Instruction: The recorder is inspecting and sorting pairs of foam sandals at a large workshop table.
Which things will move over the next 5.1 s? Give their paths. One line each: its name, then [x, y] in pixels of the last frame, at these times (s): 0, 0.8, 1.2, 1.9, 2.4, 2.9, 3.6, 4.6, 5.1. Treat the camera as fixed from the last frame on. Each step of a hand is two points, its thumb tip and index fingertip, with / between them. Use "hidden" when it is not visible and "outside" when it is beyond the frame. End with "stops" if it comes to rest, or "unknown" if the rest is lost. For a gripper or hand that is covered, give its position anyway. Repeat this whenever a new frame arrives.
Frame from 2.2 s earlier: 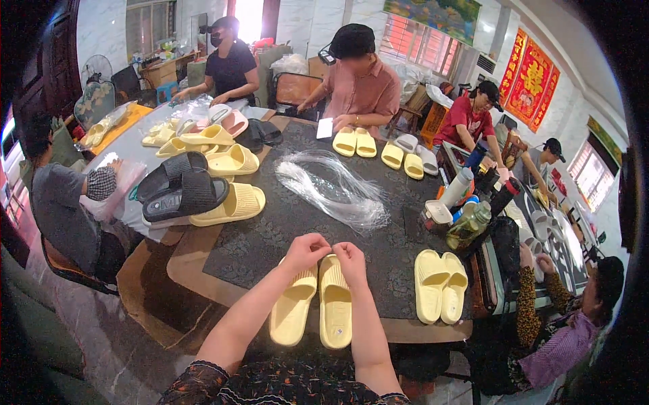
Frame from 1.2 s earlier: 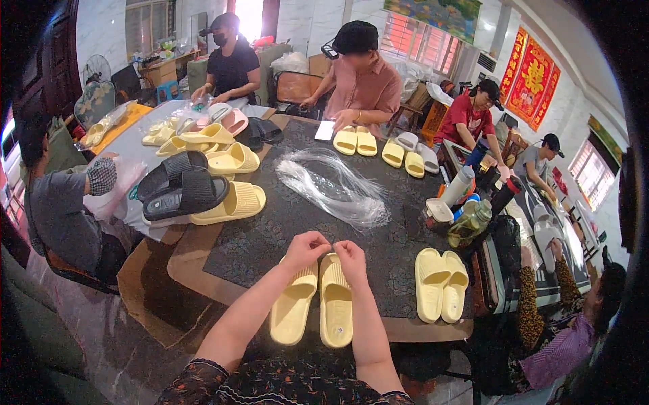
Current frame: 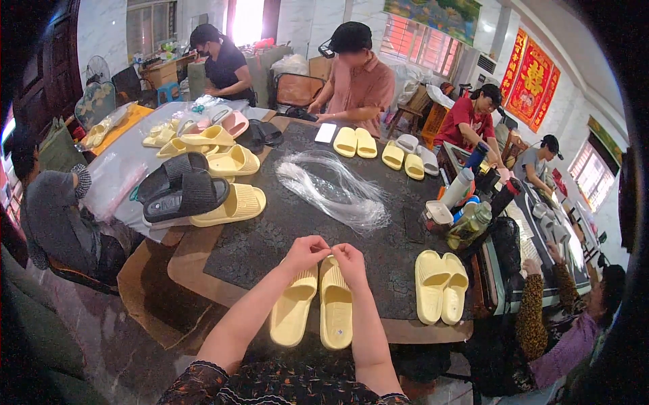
yellow foam sandal, right foot: [336, 303] [336, 303] [336, 303] [336, 303] [336, 303] [336, 303] [336, 303] [336, 303] [343, 289]
left hand: [328, 249]/[326, 248] [325, 246]/[322, 245] [326, 246]/[323, 245] [328, 249]/[325, 248] [326, 247]/[323, 246] [328, 250]/[325, 249] [326, 248]/[324, 247] [316, 239]/[314, 239] [323, 249]/[321, 250]
right hand: [335, 248]/[334, 249] [339, 246]/[338, 247] [337, 246]/[337, 248] [337, 248]/[335, 249] [340, 245]/[338, 247] [335, 248]/[334, 249] [339, 246]/[338, 247] [342, 248]/[345, 246] [312, 300]/[332, 290]

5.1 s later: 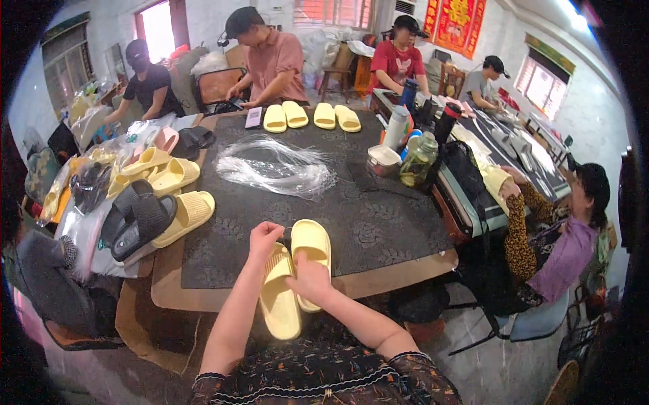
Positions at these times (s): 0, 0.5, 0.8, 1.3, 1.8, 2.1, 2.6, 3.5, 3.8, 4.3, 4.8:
yellow foam sandal, left foot: [279, 294] [349, 260] [411, 225] [406, 226] stops
yellow foam sandal, right foot: [310, 258] [367, 231] [432, 202] [424, 207] [429, 217] stops
black foam sandal, left foot: [124, 208] [124, 208] [124, 208] [119, 215] [171, 218] [251, 262] [276, 282] [273, 288] stops
black foam sandal, right foot: [145, 226] [145, 226] [145, 226] [143, 229] [211, 224] [292, 259] [316, 262] [314, 279] stops
left hand: [279, 228]/[278, 229] [236, 250]/[232, 242] [137, 238]/[127, 224] [129, 216]/[127, 210] [191, 226]/[188, 219] [277, 267]/[265, 249] [268, 241]/[261, 241] [284, 233]/[282, 233] stops
right hand: [285, 278]/[300, 262] [367, 246]/[367, 233] [428, 213]/[430, 207] [413, 231]/[427, 216] [304, 262]/[304, 233] [305, 248]/[321, 227] [330, 260]/[336, 240] [289, 239]/[290, 234] [289, 237]/[291, 234] [292, 225]/[294, 224] [293, 230]/[295, 228]

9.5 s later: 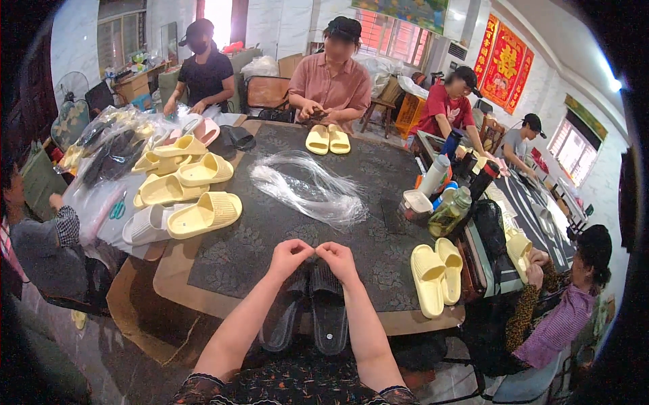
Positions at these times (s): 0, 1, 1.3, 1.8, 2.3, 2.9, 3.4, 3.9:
left hand: [310, 248]/[307, 248] [308, 248]/[306, 248] [307, 246]/[305, 247] [310, 249]/[309, 250] [312, 252]/[309, 253] [304, 243]/[302, 245] [293, 235]/[294, 239] [287, 235]/[283, 230]
right hand: [319, 249]/[319, 250] [320, 248]/[319, 249] [321, 247]/[321, 248] [321, 248]/[320, 249] [318, 251]/[317, 252] [321, 247]/[321, 248] [307, 314]/[324, 314] [300, 294]/[317, 299]

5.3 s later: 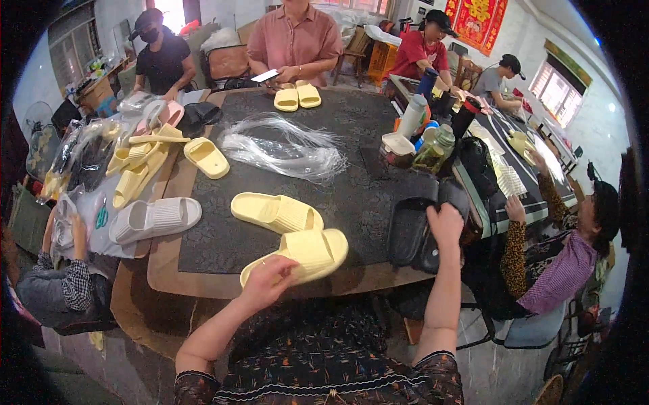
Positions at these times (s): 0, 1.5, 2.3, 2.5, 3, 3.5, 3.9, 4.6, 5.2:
black foam sandal, left foot: [409, 220] [530, 159] [530, 159] [530, 159] [530, 159] [530, 159] hidden hidden hidden
black foam sandal, right foot: [446, 221] [551, 145] [551, 145] [551, 145] [551, 145] [551, 145] hidden hidden hidden
ribbed yellow foam sandal, right foot: [299, 257] [303, 269] [324, 256] [321, 260] stops
ribbed yellow foam sandal, left foot: [276, 213] [271, 257] [283, 266] stops
left hand: [293, 280]/[295, 264] [270, 252]/[254, 241] [284, 251]/[288, 225] [289, 254]/[287, 224] [297, 230]/[292, 225] [287, 222]/[288, 215] [280, 213]/[282, 210] [287, 207]/[289, 204] [291, 207]/[290, 206]
right hand: [431, 208]/[441, 215] [302, 260]/[307, 230] [324, 243]/[310, 226] [321, 247]/[309, 230] [314, 249]/[309, 231] [314, 251]/[311, 230] [296, 219]/[299, 211] [305, 198]/[305, 195] [309, 201]/[311, 203]

